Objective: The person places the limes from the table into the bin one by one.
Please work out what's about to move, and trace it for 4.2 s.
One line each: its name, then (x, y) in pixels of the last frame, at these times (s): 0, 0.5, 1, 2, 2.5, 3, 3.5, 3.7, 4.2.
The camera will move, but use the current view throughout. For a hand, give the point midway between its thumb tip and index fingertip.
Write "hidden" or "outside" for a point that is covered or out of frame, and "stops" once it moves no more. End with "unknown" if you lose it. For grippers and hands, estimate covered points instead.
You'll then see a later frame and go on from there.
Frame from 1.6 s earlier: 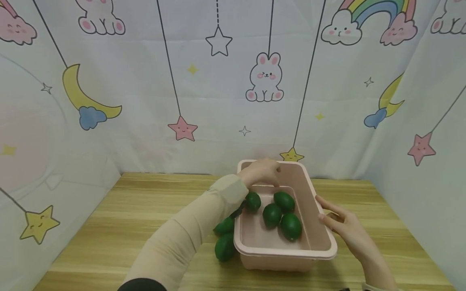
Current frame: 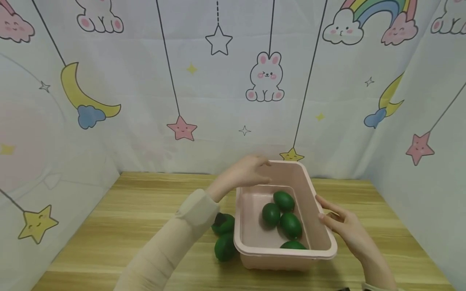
left hand: (266, 173) (258, 174) (249, 180) (229, 196) (224, 205) (223, 211) (222, 215) (224, 216) (225, 218)

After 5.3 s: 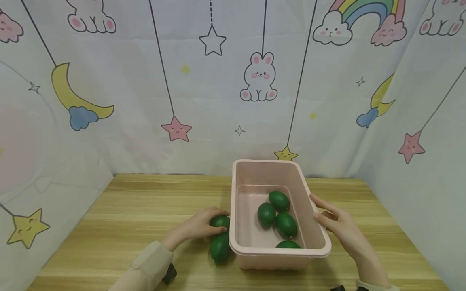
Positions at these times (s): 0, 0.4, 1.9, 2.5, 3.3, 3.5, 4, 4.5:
green lime: (220, 224) (220, 224) (213, 211) (211, 198) (214, 189) (215, 184) (221, 178) (233, 173)
left hand: (224, 220) (224, 220) (216, 206) (215, 194) (217, 184) (219, 180) (225, 175) (236, 171)

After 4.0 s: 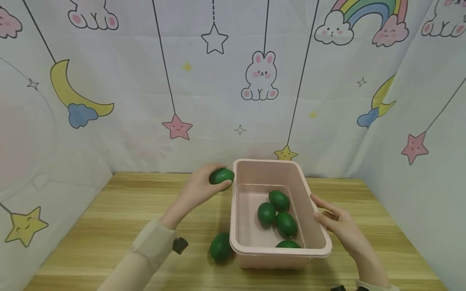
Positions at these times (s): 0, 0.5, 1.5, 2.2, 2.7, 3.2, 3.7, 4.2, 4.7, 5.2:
green lime: (221, 177) (233, 173) (256, 169) (263, 171) (264, 176) (264, 178) (263, 182) (251, 198) stops
left hand: (225, 174) (236, 170) (255, 168) (259, 171) (262, 177) (262, 179) (260, 182) (260, 180) stops

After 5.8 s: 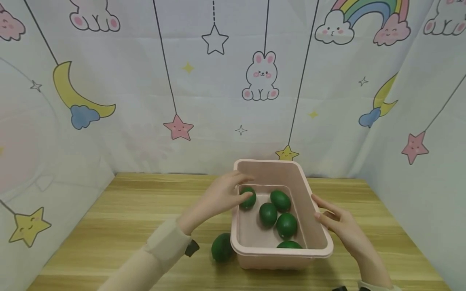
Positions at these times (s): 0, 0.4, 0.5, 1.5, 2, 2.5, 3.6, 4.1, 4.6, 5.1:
left hand: (249, 186) (242, 190) (240, 191) (226, 209) (226, 219) (227, 228) (229, 236) (229, 241) stops

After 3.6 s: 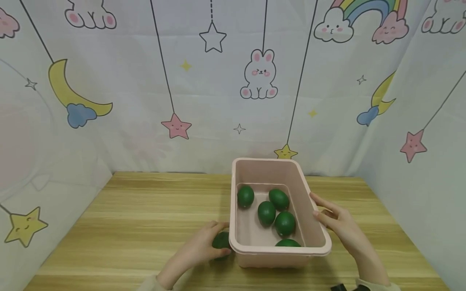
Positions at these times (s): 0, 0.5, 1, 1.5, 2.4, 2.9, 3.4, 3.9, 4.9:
green lime: (221, 244) (223, 244) (223, 244) (223, 245) (219, 241) (210, 233) (208, 224) (210, 214) (213, 200)
left hand: (227, 235) (228, 240) (228, 242) (228, 242) (225, 238) (216, 229) (214, 221) (215, 211) (219, 199)

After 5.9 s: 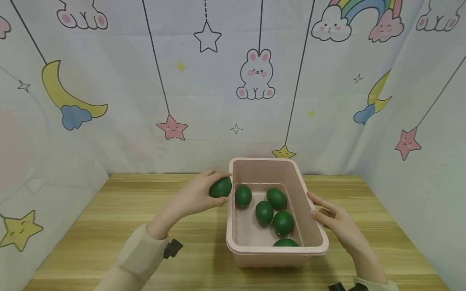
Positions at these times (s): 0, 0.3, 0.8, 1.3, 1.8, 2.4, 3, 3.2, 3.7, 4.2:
green lime: (221, 188) (224, 180) (235, 168) (247, 164) (257, 162) (267, 162) (275, 165) (276, 166) (270, 173) (268, 178)
left hand: (226, 186) (230, 180) (240, 168) (251, 164) (259, 162) (269, 162) (276, 166) (276, 169) (271, 177) (270, 181)

